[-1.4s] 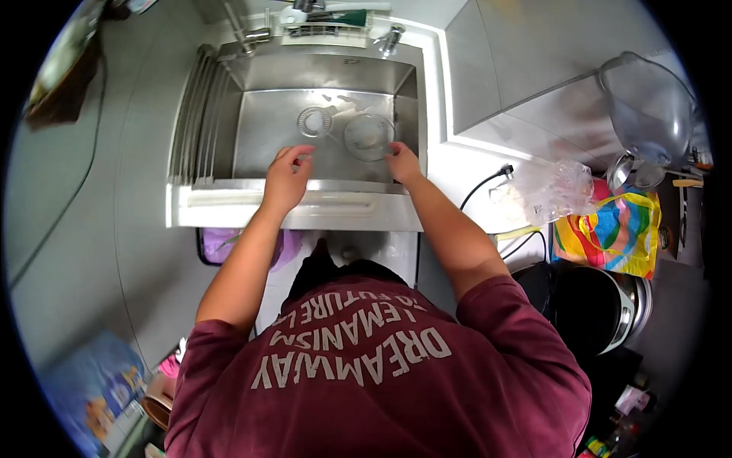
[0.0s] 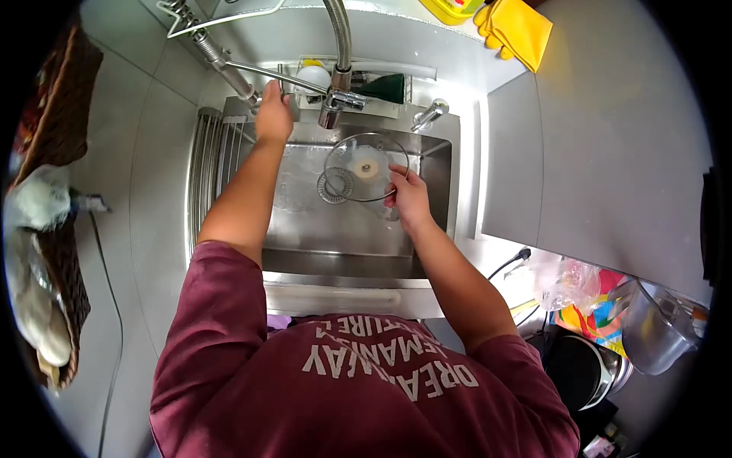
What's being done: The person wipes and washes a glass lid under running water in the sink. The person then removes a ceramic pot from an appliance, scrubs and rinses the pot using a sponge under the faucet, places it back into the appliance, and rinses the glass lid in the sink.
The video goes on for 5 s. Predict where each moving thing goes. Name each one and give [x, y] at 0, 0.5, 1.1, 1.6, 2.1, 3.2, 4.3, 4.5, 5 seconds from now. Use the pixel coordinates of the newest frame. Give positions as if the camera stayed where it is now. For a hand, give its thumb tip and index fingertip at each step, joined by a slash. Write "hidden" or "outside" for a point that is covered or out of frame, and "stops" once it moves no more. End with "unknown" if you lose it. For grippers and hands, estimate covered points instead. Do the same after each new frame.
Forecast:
round glass lid with knob: [366, 167] [357, 163] [321, 173] [302, 169] [324, 172] [290, 166] [308, 181] [308, 164] [333, 177]
left hand: [287, 96]/[276, 82] [287, 99]/[277, 82] [287, 174]/[301, 164] [268, 180]/[291, 170] [363, 206]/[346, 169] [281, 184]/[291, 168] [296, 178]/[306, 168] [314, 200]/[305, 178] [275, 139]/[283, 115]
right hand: [393, 173]/[388, 168] [384, 168]/[381, 162] [345, 179]/[350, 170] [298, 209]/[291, 168] [333, 182]/[328, 159] [313, 162]/[327, 135] [325, 166]/[338, 148] [319, 162]/[315, 169] [342, 160]/[340, 162]

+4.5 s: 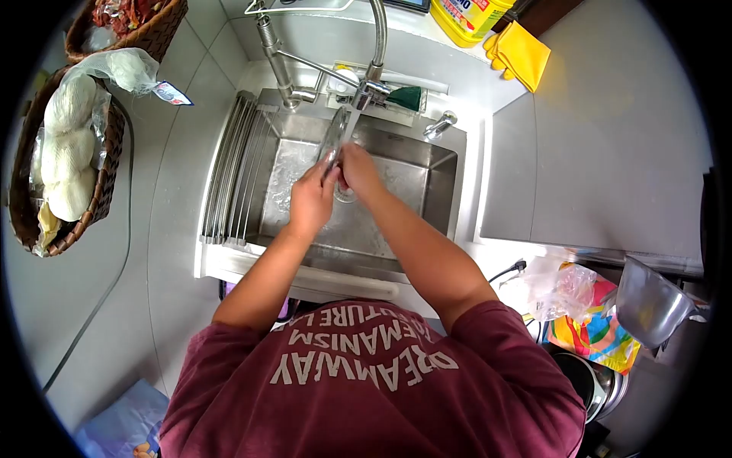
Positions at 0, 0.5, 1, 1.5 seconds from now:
round glass lid with knob: [334, 144] [353, 159] [377, 170] [348, 206]
left hand: [335, 172]/[330, 153] [306, 124]/[316, 105] [343, 129]/[346, 128] [325, 191]/[329, 205]
right hand: [343, 145]/[338, 152] [363, 145]/[361, 149] [382, 169]/[387, 161] [380, 183]/[378, 194]

